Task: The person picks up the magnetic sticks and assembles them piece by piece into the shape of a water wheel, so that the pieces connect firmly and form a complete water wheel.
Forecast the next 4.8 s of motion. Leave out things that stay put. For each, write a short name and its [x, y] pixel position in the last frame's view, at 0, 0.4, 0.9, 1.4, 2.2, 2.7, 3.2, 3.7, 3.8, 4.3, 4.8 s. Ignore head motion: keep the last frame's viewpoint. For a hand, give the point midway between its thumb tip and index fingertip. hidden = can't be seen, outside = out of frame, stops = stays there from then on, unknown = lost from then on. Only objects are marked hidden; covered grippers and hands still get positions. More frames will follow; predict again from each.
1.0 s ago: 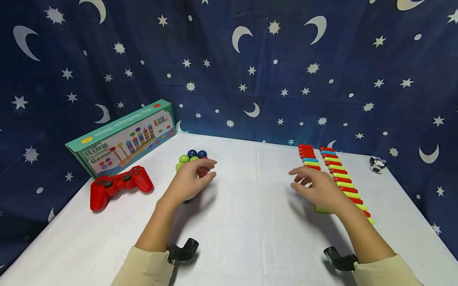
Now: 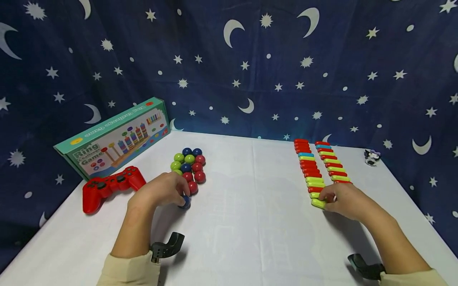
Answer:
dark blue magnetic ball: [185, 202] [204, 206] [218, 195] [236, 184] [248, 180] stops
yellow-green magnetic stick: [320, 203] [317, 207] [300, 199] [277, 184] [259, 178] [252, 170] [248, 168] stops
left hand: [187, 203] [205, 206] [220, 196] [239, 182] [252, 181] stops
right hand: [324, 208] [317, 211] [301, 204] [276, 187] [259, 181] [261, 170] [304, 177] [322, 197] [322, 198] [322, 201] [315, 204]

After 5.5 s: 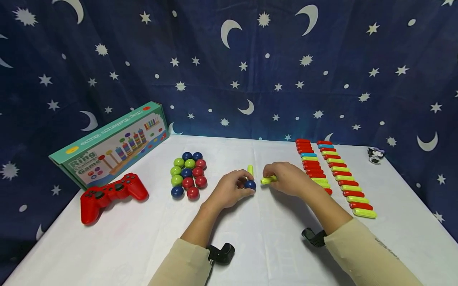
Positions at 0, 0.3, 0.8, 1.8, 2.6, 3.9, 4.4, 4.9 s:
yellow-green magnetic stick: [250, 171] [248, 170] [247, 170] [246, 170] [247, 170] [245, 182] hidden hidden
yellow-green magnetic stick: [268, 180] [260, 179] [259, 178] [259, 179] [260, 179] [252, 174] [251, 171] [248, 170]
red magnetic stick: [326, 191] [326, 191] [323, 192] [316, 194] [266, 191] [263, 179] stops
right hand: [269, 184] [261, 183] [276, 178] [320, 199] [268, 195] [266, 180] [300, 178] [322, 192]

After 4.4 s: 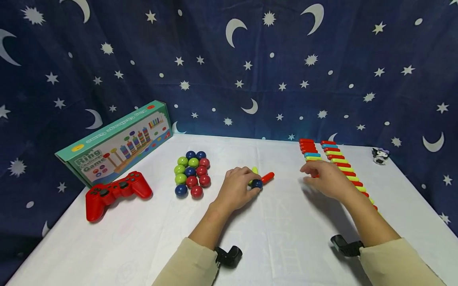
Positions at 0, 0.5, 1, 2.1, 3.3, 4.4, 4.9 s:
yellow-green magnetic stick: [255, 171] [252, 170] [251, 169] [253, 188] hidden hidden hidden
yellow-green magnetic stick: [322, 187] [322, 187] [295, 189] [267, 177] [264, 175] stops
yellow-green magnetic stick: [323, 181] [323, 181] [323, 181] [323, 181] [320, 182] [275, 182] [273, 181]
right hand: [304, 178] [326, 192] [295, 194] [269, 178] [322, 187] [276, 186] [277, 181]

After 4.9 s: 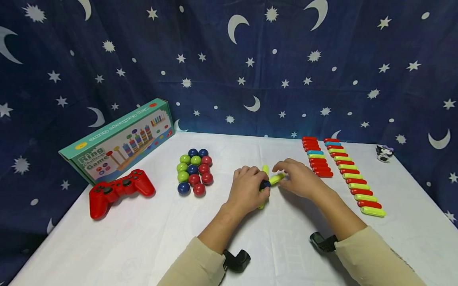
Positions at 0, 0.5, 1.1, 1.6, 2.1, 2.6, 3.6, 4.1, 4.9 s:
dark blue magnetic ball: [265, 185] [265, 186] [267, 187] [266, 186] [266, 186] [267, 184] [265, 181] [264, 175] [261, 176]
yellow-green magnetic stick: [262, 204] [264, 205] [269, 204] [270, 204] [272, 202] [272, 201] [274, 195] [276, 188] [274, 180]
yellow-green magnetic stick: hidden hidden hidden hidden hidden hidden [259, 195] [262, 188] [269, 190]
yellow-green magnetic stick: [266, 171] [264, 170] [262, 170] [261, 169] [260, 169] [260, 169] [256, 174] [252, 168] [249, 176]
yellow-green magnetic stick: [276, 179] [276, 177] [275, 178] [274, 177] [273, 175] [274, 175] [267, 168] [263, 163] [256, 167]
red magnetic stick: [324, 175] [321, 173] [316, 179] [282, 188] [279, 187] [279, 186] [277, 178] [274, 172] [269, 170]
red magnetic ball: [199, 189] [199, 189] [199, 189] [199, 189] [199, 189] [199, 189] [199, 189] [200, 191] [222, 187]
left hand: [269, 185] [271, 185] [272, 186] [273, 186] [272, 185] [272, 184] [255, 173] [207, 179] [225, 188]
right hand: [279, 179] [318, 175] [317, 184] [283, 191] [279, 191] [279, 188] [266, 182] [266, 176] [263, 173]

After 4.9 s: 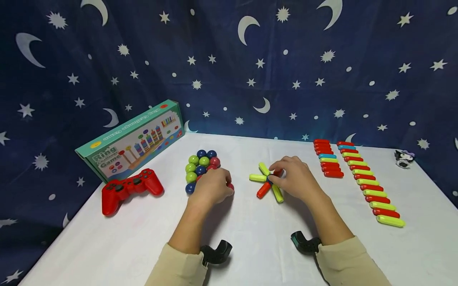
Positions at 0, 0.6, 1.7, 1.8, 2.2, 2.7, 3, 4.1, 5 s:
dark blue magnetic ball: [190, 189] [190, 189] [190, 189] [190, 189] [190, 189] [190, 189] [192, 190] [197, 193] [239, 184]
yellow-green magnetic stick: [283, 183] [281, 176] [282, 176] [282, 176] [281, 175] [280, 176] [280, 174] [277, 167] [265, 169]
yellow-green magnetic stick: [278, 193] hidden hidden hidden hidden hidden hidden [284, 177] hidden
red magnetic stick: [264, 190] [271, 192] [277, 193] [277, 193] [281, 193] [281, 192] [281, 193] hidden hidden
yellow-green magnetic stick: [258, 178] [259, 183] [262, 186] [263, 186] [266, 188] [266, 189] [266, 189] [272, 191] [282, 191]
yellow-green magnetic stick: [264, 169] [260, 173] [259, 175] [259, 175] [259, 179] [259, 181] [259, 180] [261, 185] [270, 191]
red magnetic stick: [278, 172] [273, 166] [268, 166] [268, 167] [265, 168] [264, 168] [264, 168] [261, 171] [258, 181]
red magnetic ball: [230, 188] [242, 182] [251, 194] [250, 194] [257, 200] [258, 201] [258, 200] [270, 206] [293, 204]
red magnetic ball: hidden hidden [221, 180] [226, 181] [240, 180] [245, 182] [245, 181] [248, 191] [269, 206]
left hand: [232, 190] [246, 182] [224, 176] [227, 178] [243, 178] [243, 176] [226, 168] [197, 194] [241, 183]

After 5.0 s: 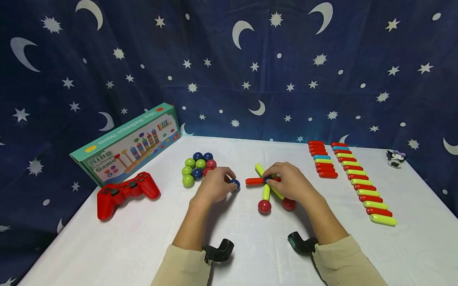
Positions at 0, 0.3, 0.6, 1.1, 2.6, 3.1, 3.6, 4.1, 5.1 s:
dark blue magnetic ball: [235, 185] [239, 182] [240, 183] [240, 182] [269, 207] [274, 206] [295, 200] [295, 200] hidden
yellow-green magnetic stick: [260, 170] [260, 170] [260, 169] [260, 170] [256, 182] [257, 183] [266, 190] [265, 190] [264, 194]
yellow-green magnetic stick: hidden hidden hidden hidden [258, 172] [259, 172] [256, 182] stops
red magnetic stick: hidden hidden hidden hidden [270, 167] [269, 167] [258, 172] [258, 172] hidden
yellow-green magnetic stick: [278, 192] [278, 193] [277, 193] [277, 193] [278, 177] [278, 175] [272, 166] [273, 165] hidden
red magnetic stick: [254, 182] [254, 181] [254, 182] [254, 182] [269, 192] [272, 192] hidden hidden hidden
red magnetic ball: [288, 204] [288, 204] [287, 205] [287, 205] hidden hidden [274, 160] stops
red magnetic ball: [265, 207] [264, 206] [262, 206] [262, 206] hidden hidden hidden hidden [293, 172]
red magnetic ball: hidden hidden hidden [210, 183] [241, 183] [243, 185] [260, 203] stops
red magnetic ball: [208, 172] [208, 172] [208, 172] [208, 172] hidden [209, 171] [214, 176] [242, 182] [242, 183]
left hand: [237, 185] [241, 180] [241, 180] [207, 169] [233, 174] [209, 170] [216, 175] [244, 182] [244, 182]
right hand: [267, 181] [266, 181] [266, 181] [266, 181] [267, 180] [269, 179] [269, 181] [269, 180] [256, 183]

